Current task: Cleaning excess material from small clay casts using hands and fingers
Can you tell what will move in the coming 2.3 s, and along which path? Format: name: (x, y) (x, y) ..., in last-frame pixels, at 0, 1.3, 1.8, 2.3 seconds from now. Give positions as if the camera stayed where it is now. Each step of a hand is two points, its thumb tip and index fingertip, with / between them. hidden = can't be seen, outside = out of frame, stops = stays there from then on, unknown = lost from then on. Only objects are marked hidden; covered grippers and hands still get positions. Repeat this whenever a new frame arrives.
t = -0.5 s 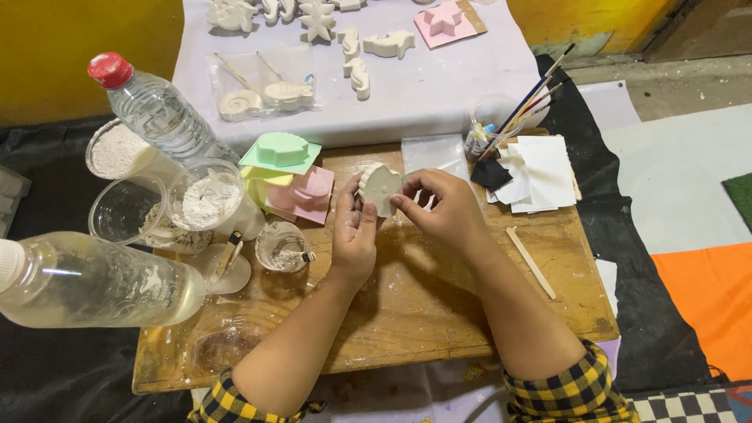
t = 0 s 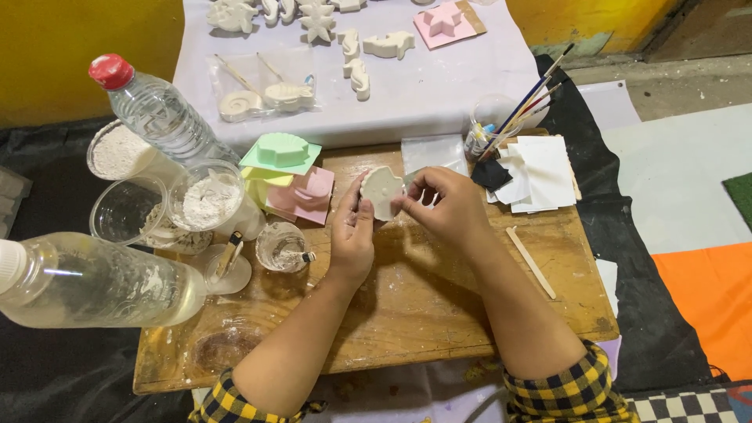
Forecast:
small white shell-shaped clay cast: (381, 192) (378, 217) (385, 224) (384, 232)
left hand: (358, 201)/(358, 175) (355, 200)/(379, 193) (365, 203)/(389, 200) (359, 206)/(379, 208)
right hand: (394, 197)/(412, 199) (391, 210)/(401, 188) (421, 179)/(418, 194) (396, 215)/(393, 200)

